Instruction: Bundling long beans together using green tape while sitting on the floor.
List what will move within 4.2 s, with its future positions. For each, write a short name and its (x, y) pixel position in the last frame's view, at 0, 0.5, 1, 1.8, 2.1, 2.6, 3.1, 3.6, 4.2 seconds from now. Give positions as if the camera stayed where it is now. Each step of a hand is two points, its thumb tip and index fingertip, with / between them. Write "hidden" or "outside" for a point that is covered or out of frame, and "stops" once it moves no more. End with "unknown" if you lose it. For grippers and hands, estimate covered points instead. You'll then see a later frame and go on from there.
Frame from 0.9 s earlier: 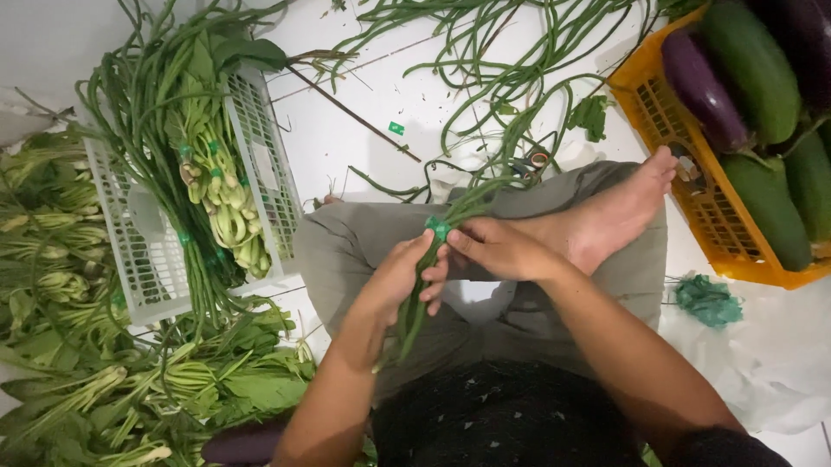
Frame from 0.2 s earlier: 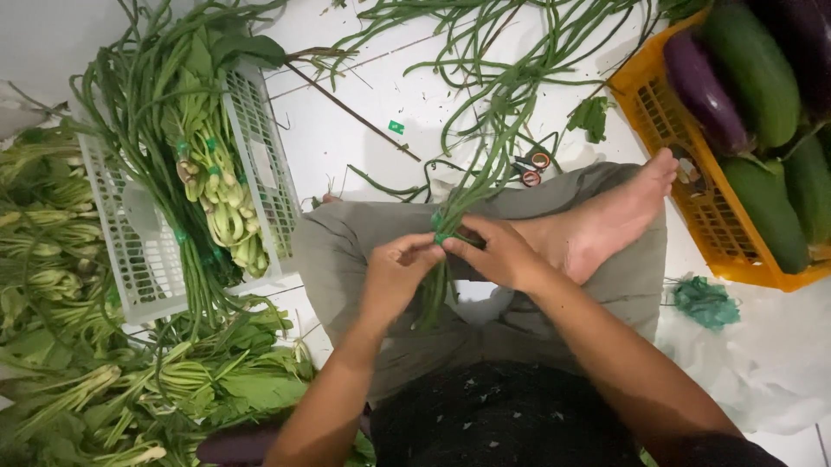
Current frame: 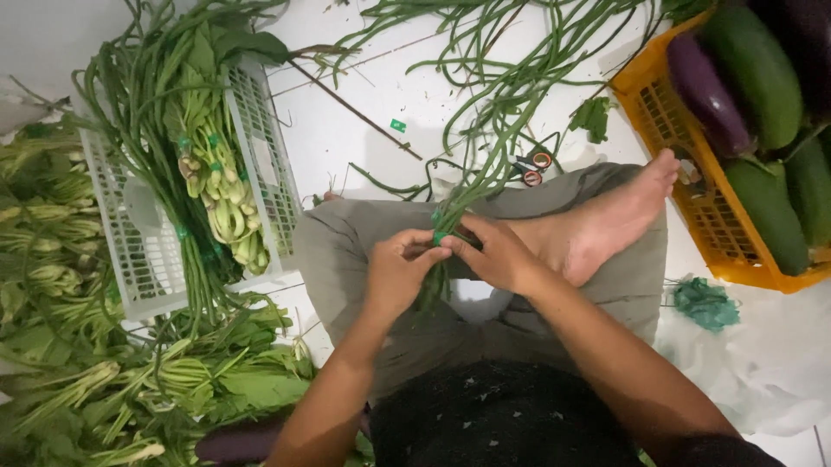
bundle of long green beans: (483, 184) (486, 182) (463, 159) (417, 183) (394, 194) (399, 191) (393, 211) (386, 214) (403, 183)
roll of green tape: (444, 231) (429, 227) (432, 208) (383, 216) (364, 229) (364, 230) (367, 240) (370, 250) (374, 256)
black and orange scissors: (528, 166) (528, 166) (528, 166) (509, 177) (506, 172) (542, 147) (395, 243) (379, 247) (396, 251)
left hand: (449, 249)/(439, 239) (435, 226)/(437, 225) (411, 195)/(409, 198) (351, 200)/(352, 195) (319, 216)/(321, 208) (320, 222)/(320, 217) (337, 224)/(343, 217) (337, 225)/(343, 214) (325, 213)/(338, 222)
right hand: (442, 231)/(458, 246) (445, 217)/(457, 235) (460, 212)/(457, 192) (526, 162)/(523, 159) (525, 168)/(520, 161) (570, 172)/(556, 143) (421, 262)/(413, 226) (406, 257)/(395, 225) (424, 264)/(409, 236)

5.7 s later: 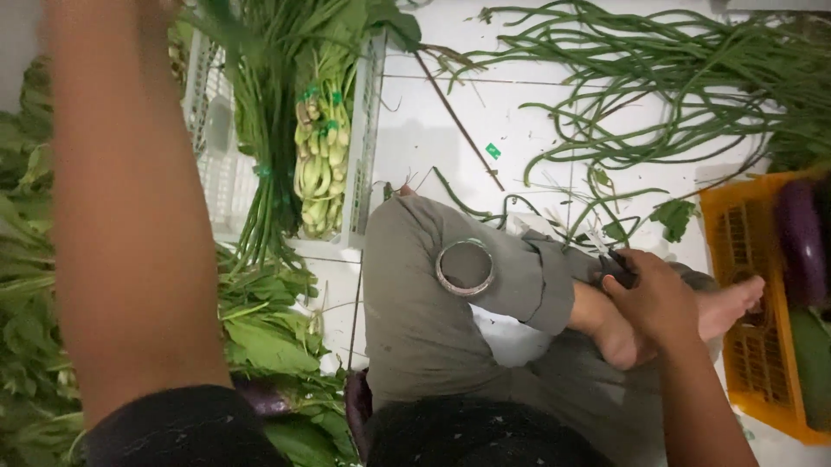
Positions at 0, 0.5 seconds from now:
bundle of long green beans: (253, 45) (260, 97)
left hand: outside/(229, 16) (261, 189)/(249, 190)

